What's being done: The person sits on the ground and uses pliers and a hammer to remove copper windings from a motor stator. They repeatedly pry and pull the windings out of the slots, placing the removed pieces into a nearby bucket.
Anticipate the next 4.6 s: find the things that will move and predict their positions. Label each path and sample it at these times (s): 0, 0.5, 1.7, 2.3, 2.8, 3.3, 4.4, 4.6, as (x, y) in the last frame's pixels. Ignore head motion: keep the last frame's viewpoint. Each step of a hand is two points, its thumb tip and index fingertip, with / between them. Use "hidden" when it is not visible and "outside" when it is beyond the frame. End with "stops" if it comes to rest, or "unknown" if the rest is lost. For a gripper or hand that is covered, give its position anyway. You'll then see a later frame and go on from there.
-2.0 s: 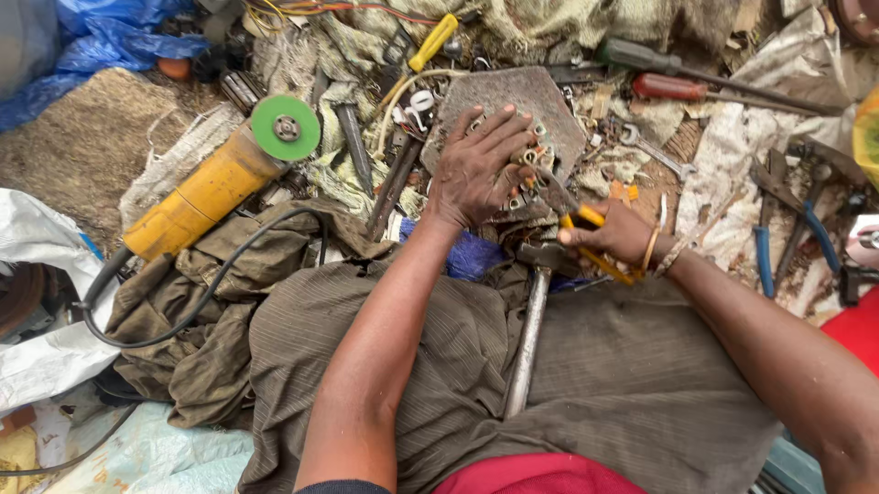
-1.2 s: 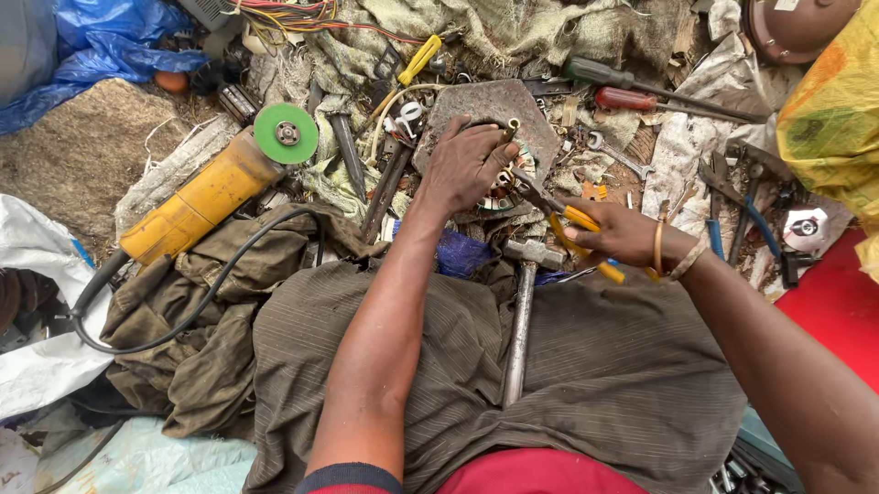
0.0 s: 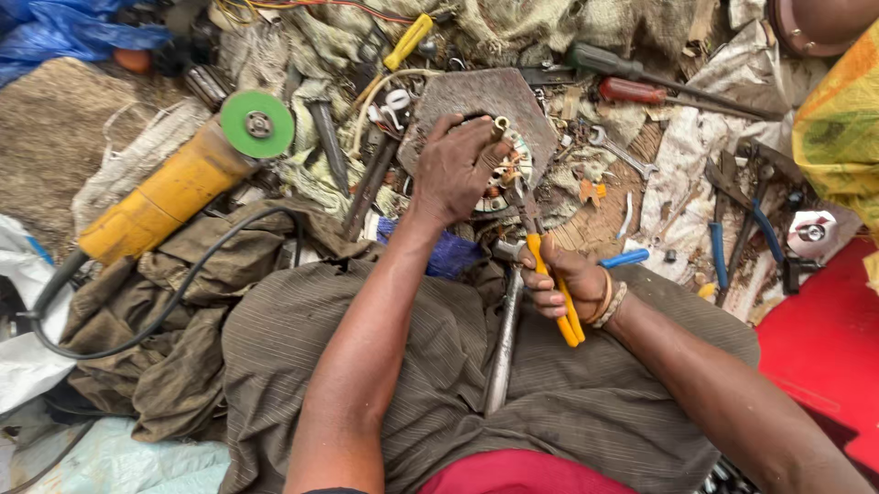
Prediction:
yellow-handled pliers: (544, 263) (585, 208) (570, 214) (604, 190) (560, 247) (578, 280) (617, 185) (600, 177)
round motor stator with copper windings: (490, 167) (490, 163) (486, 159) (494, 157) (489, 158) (490, 169) (485, 141) (485, 142)
left hand: (503, 146)/(498, 140) (516, 150)/(507, 129) (511, 157)/(506, 137) (519, 144)/(516, 127) (515, 160)/(507, 148) (517, 163)/(512, 136) (486, 167)/(495, 156) (495, 171)/(498, 160)
right hand: (546, 240)/(533, 264) (571, 222)/(568, 179) (560, 228)/(568, 218) (603, 187)/(580, 170) (547, 243)/(553, 261) (557, 277)/(561, 285) (613, 189)/(570, 160) (597, 184)/(539, 159)

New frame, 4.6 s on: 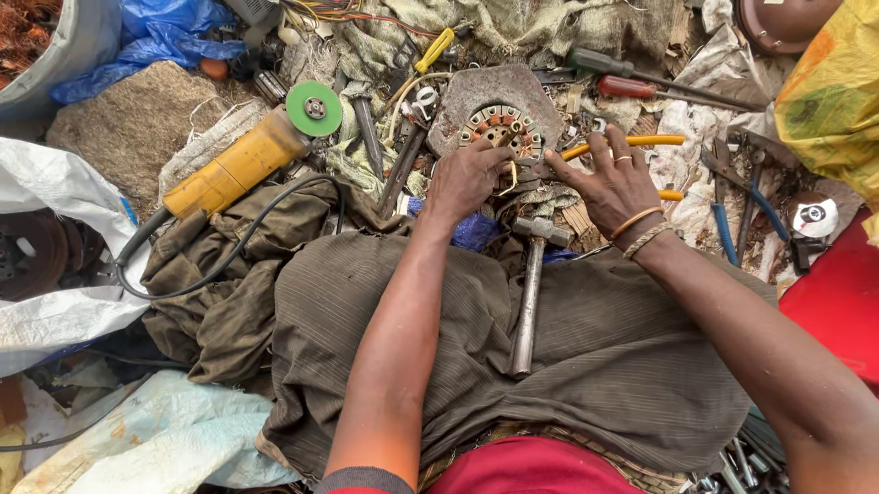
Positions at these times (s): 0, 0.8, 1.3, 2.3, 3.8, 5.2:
yellow-handled pliers: (604, 165) (567, 253) (582, 212) hidden hidden (575, 185)
crumpled olive-brown cloth: (220, 281) (220, 281) (220, 281) (220, 281) (547, 301) (194, 291)
left hand: (510, 166)/(512, 158) (499, 180)/(489, 145) (647, 334)/(656, 319) outside (712, 457)/(756, 437) (64, 175)/outside
right hand: (603, 173)/(549, 152) (560, 221)/(546, 241) (581, 184)/(614, 158) (548, 208)/(548, 199) (494, 212)/(496, 209) (613, 264)/(614, 261)

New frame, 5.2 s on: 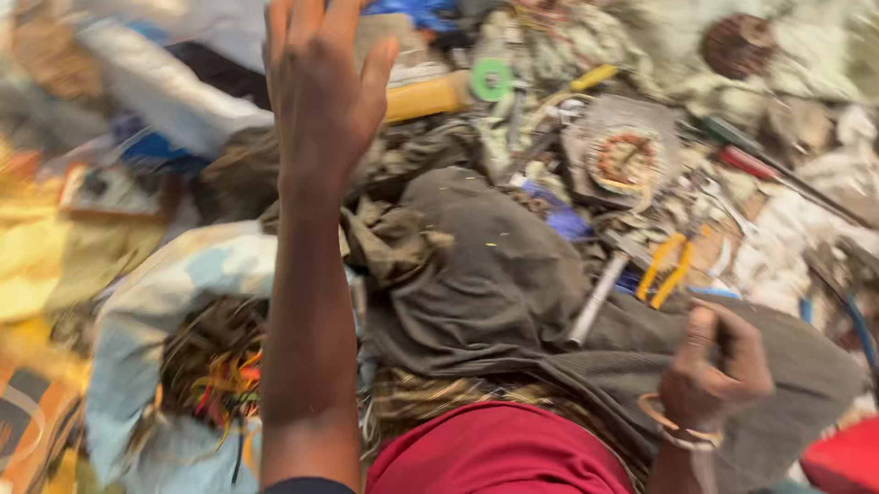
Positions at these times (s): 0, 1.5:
left hand: (392, 46)/(369, 8) (606, 195)/(589, 187)
right hand: (713, 304)/(715, 303) (773, 329)/(863, 315)

